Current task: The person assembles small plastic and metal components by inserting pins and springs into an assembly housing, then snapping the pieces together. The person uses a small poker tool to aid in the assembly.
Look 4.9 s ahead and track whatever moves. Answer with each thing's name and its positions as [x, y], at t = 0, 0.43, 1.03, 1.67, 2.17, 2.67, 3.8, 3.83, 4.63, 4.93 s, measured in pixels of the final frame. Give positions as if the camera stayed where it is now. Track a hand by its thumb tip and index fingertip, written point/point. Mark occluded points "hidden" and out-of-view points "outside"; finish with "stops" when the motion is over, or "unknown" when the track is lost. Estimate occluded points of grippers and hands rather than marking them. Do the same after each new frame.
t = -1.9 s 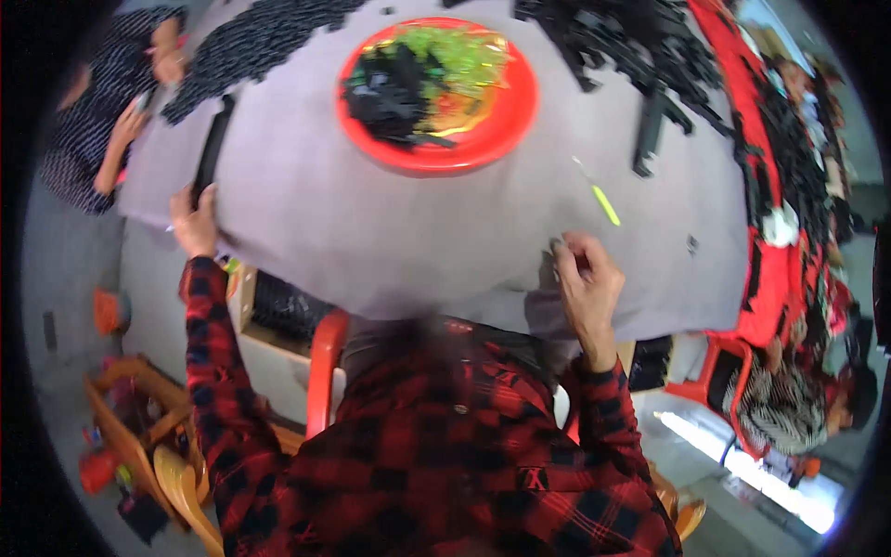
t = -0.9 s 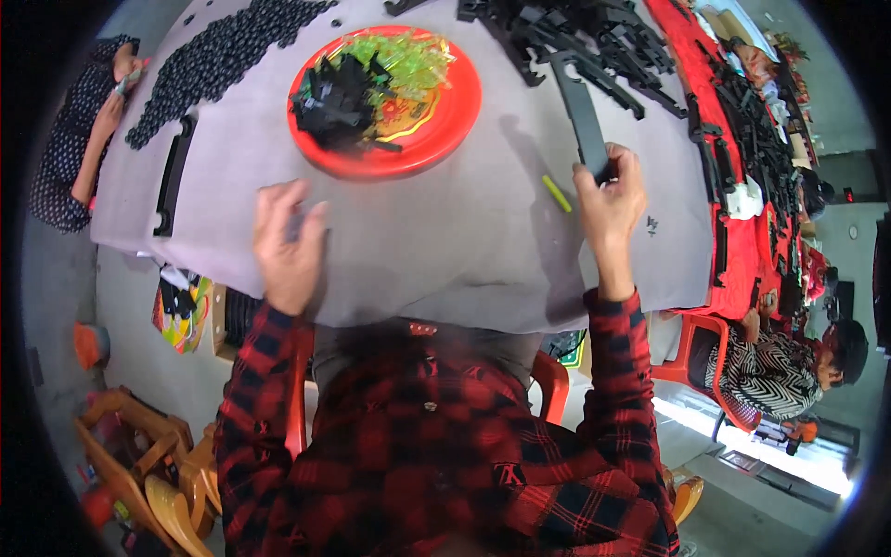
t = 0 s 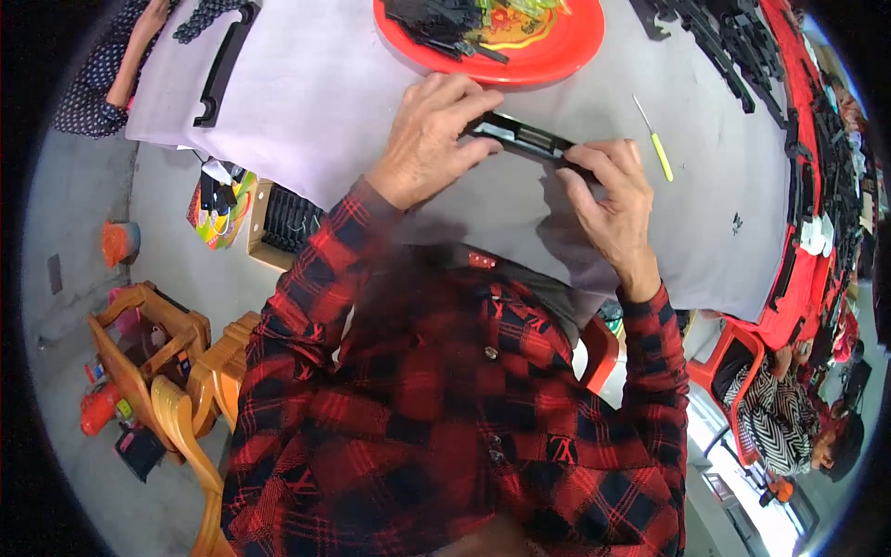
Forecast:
long black plastic housing: [536, 142] [539, 146] [537, 146] [534, 164] [534, 170] [534, 171] [537, 170] [537, 170] [541, 167] [547, 164]
small translucent green vial: hidden hidden [533, 27] [564, 168] [545, 163] [546, 164] [545, 163] [544, 164] [544, 156] [537, 158]
left hand: [491, 144]/[496, 104] [500, 154]/[500, 115] [503, 152]/[502, 113] [509, 181]/[507, 145] [517, 187]/[516, 154] [520, 187]/[517, 151] [535, 166]/[537, 151] [532, 164]/[532, 152] [531, 159]/[525, 153] [527, 154]/[522, 147]
right hand: [572, 172]/[573, 154] [572, 44]/[570, 34] [545, 30]/[549, 25] [586, 176]/[586, 164] [568, 166]/[574, 164] [569, 166]/[577, 168] [539, 190]/[563, 163] [538, 191]/[564, 163] [543, 197]/[545, 167] [545, 197]/[540, 166]

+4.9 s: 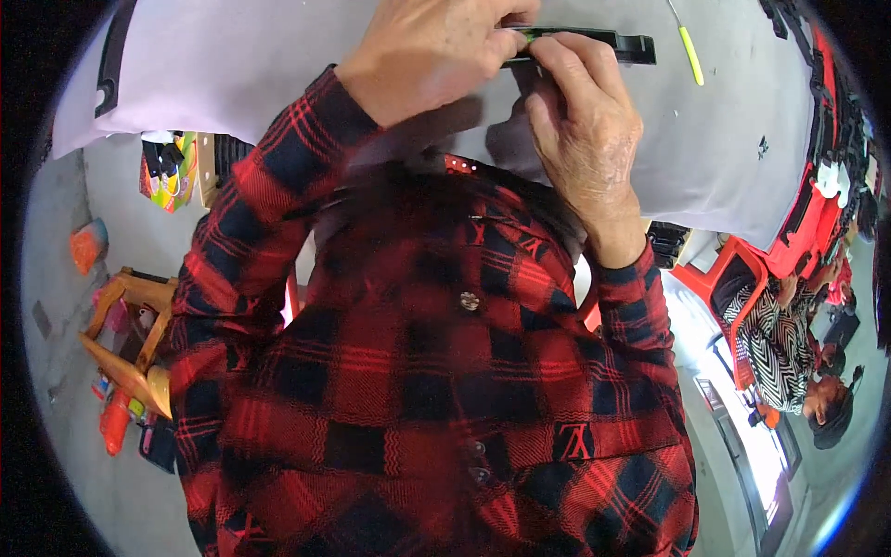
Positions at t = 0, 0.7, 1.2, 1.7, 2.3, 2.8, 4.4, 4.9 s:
long black plastic housing: [548, 43] [528, 47] [529, 49] [533, 48] [530, 48] [536, 49] [549, 47] [547, 45]
small translucent green vial: [526, 39] hidden hidden [529, 43] [529, 43] [531, 44] [546, 42] [542, 38]
yellow-handled poker tool: [685, 35] [685, 35] [685, 35] [685, 35] [685, 35] [685, 35] [624, 57] [578, 51]
left hand: [513, 33]/[504, 24] [495, 70]/[497, 19] [500, 75]/[507, 28] [499, 77]/[500, 27] [512, 73]/[525, 13] [517, 66]/[527, 12] [547, 66]/[553, 4] [533, 55]/[551, 2]
right hand: [538, 89]/[531, 49] [542, 81]/[516, 44] [540, 89]/[511, 49] [649, 83]/[649, 76] [571, 70]/[574, 28] [556, 76]/[543, 19] [768, 16]/[741, 54] [746, 44]/[684, 59]

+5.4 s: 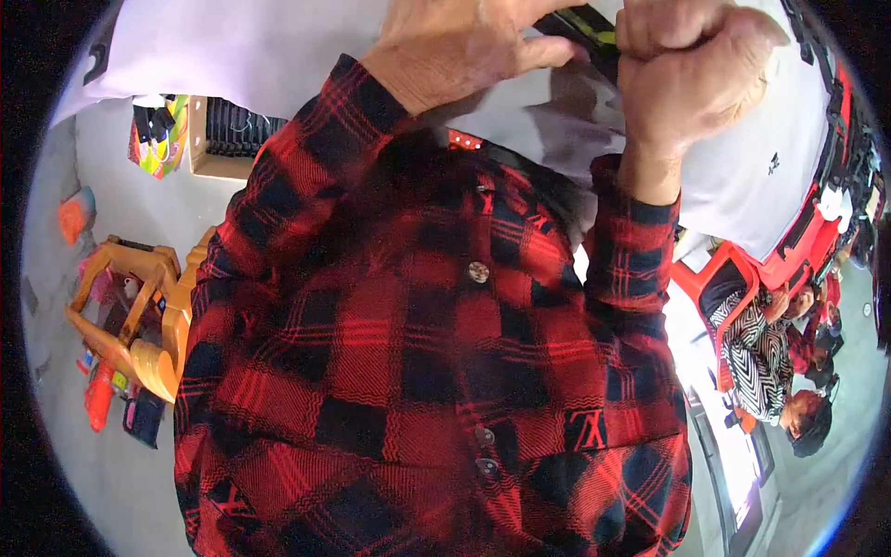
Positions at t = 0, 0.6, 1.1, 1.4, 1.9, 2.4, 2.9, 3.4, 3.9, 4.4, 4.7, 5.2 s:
long black plastic housing: [581, 31] [583, 28] [589, 34] [580, 20] [554, 18] [553, 21] [557, 24] [557, 24] [557, 24] [551, 19] [546, 17] [555, 24]
small translucent green vial: [581, 24] [583, 24] [588, 27] [579, 14] [562, 11] [558, 14] [557, 11] [557, 11] [549, 11] [543, 12] [547, 5] hidden
yellow-handled poker tool: [608, 38] [723, 37] [770, 46] [706, 5] [710, 24] [714, 47] stops
small black plastic cover strip: hidden hidden hidden hidden outside outside outside outside [593, 23] [589, 26] [561, 13] [564, 18]
left hand: [554, 41]/outside [555, 32]/outside [552, 27]/outside [540, 26]/outside [472, 39]/outside [477, 47]/outside outside outside [549, 20]/outside [511, 30]/outside [516, 34]/outside [530, 39]/outside
right hand: [787, 44]/[693, 51] outside/[653, 30] [749, 39]/[746, 31] [709, 20]/[711, 7] outside outside outside outside [608, 27]/[600, 34] [624, 32]/[616, 43] [605, 23]/[600, 40] [610, 24]/[605, 43]

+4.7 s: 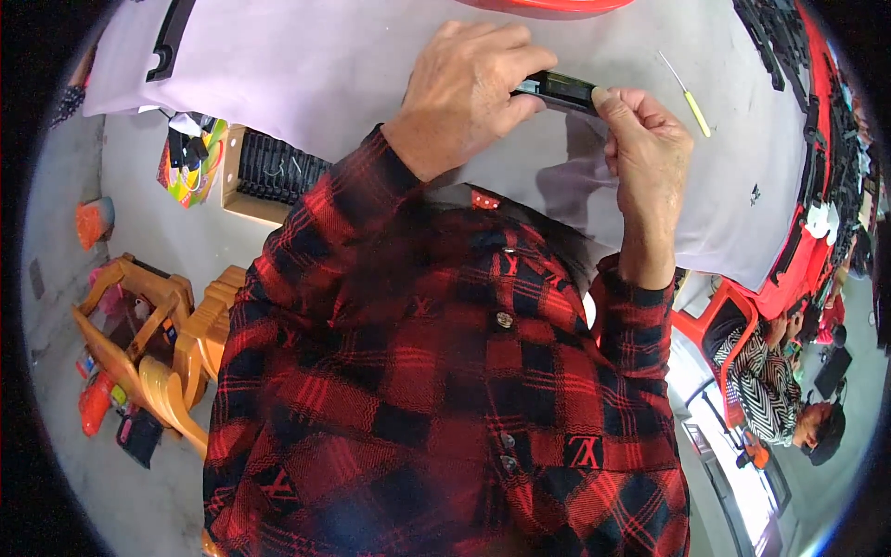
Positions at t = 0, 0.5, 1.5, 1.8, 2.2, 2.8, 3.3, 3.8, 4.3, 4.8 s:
long black plastic housing: [557, 89] [564, 94] [577, 97] [579, 94] [577, 92] [574, 90] [571, 87] [569, 88] [570, 86] [581, 92]
small black plastic cover strip: [571, 88] [572, 90] [582, 99] [582, 98] [576, 93] [569, 91] [558, 90] [557, 90] [561, 91] [589, 99]
left hand: [534, 103]/[548, 64] [545, 108]/[559, 62] [513, 111]/[554, 95] [511, 111]/[556, 95] [511, 113]/[557, 93] [529, 105]/[552, 86] [536, 100]/[546, 90] [536, 104]/[547, 92] [533, 103]/[547, 89] [560, 79]/[564, 44]
right hand: [601, 91]/[598, 105] [605, 91]/[602, 108] [589, 104]/[601, 97] [566, 116]/[596, 95] [574, 131]/[590, 92] [563, 131]/[568, 94] [590, 129]/[565, 88] [596, 134]/[558, 88] [575, 127]/[568, 101] [622, 115]/[625, 93]

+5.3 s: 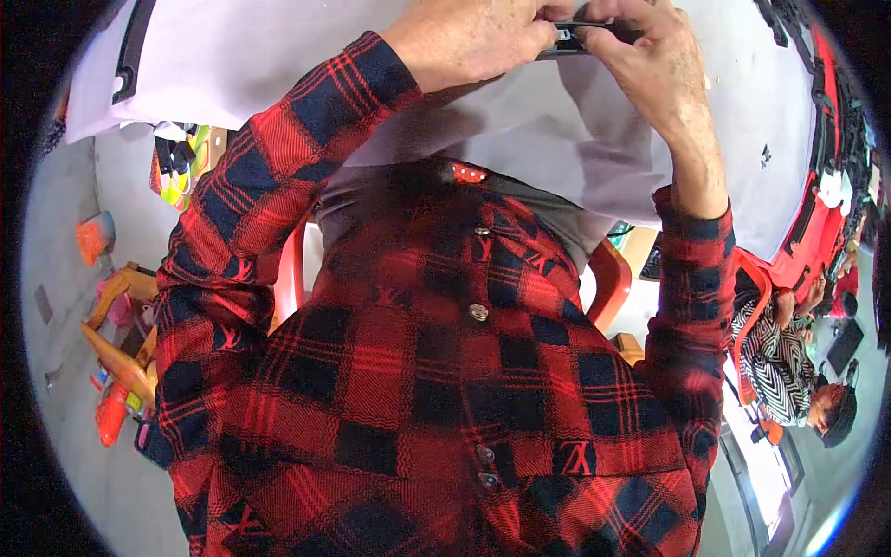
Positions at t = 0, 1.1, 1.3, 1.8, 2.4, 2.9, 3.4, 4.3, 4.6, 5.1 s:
long black plastic housing: [571, 39] [566, 44] [565, 44] [555, 44] [562, 48] [563, 48] [555, 50] [561, 52] stops
small black plastic cover strip: [578, 26] [569, 31] [565, 30] [564, 31] [562, 33] [561, 34] [561, 35] [562, 37] [563, 38] [551, 39]
left hand: [546, 29]/[541, 17] [556, 37]/[558, 21] [556, 37]/[564, 25] [544, 35]/[538, 29] [558, 43]/[567, 27] [562, 45]/[571, 29] [546, 39]/[561, 24] [551, 43]/[556, 32] [557, 46]/[553, 36] [567, 46]/[558, 36]
right hand: [600, 35]/[611, 24] [578, 34]/[577, 32] [574, 30]/[580, 36] [568, 26]/[581, 36] [573, 33]/[581, 39] [570, 31]/[581, 42] [563, 30]/[580, 42] [570, 39]/[573, 42] [570, 40]/[575, 43] [571, 37]/[586, 47]

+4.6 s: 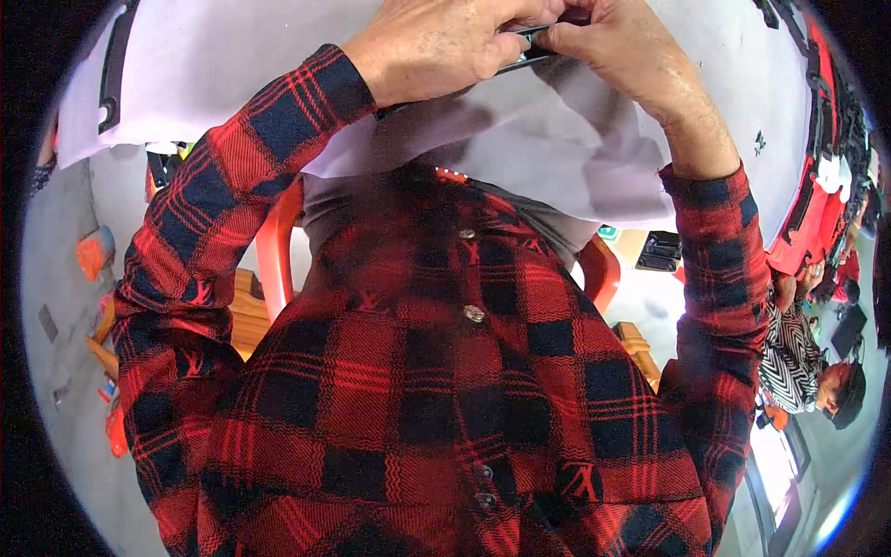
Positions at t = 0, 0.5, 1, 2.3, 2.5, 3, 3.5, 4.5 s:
long black plastic housing: [535, 47] [532, 51] [519, 54] [525, 54] [527, 54] [532, 59] [538, 46] [509, 60]
small black plastic cover strip: [533, 32] [521, 34] [510, 36] [521, 40] [523, 38] [523, 44] [535, 34] [501, 56]
left hand: [526, 41]/[524, 31] [537, 40]/[528, 30] [506, 41]/[517, 27] [505, 54]/[499, 29] [509, 55]/[505, 31] [517, 59]/[530, 34] [521, 47]/[514, 18] [473, 87]/[477, 45]
right hand: [542, 33]/[546, 37] [543, 29]/[560, 39] [537, 29]/[553, 32] [548, 38]/[550, 37] [554, 42]/[546, 38] [540, 39]/[550, 42] [561, 34]/[562, 27] [540, 83]/[535, 50]

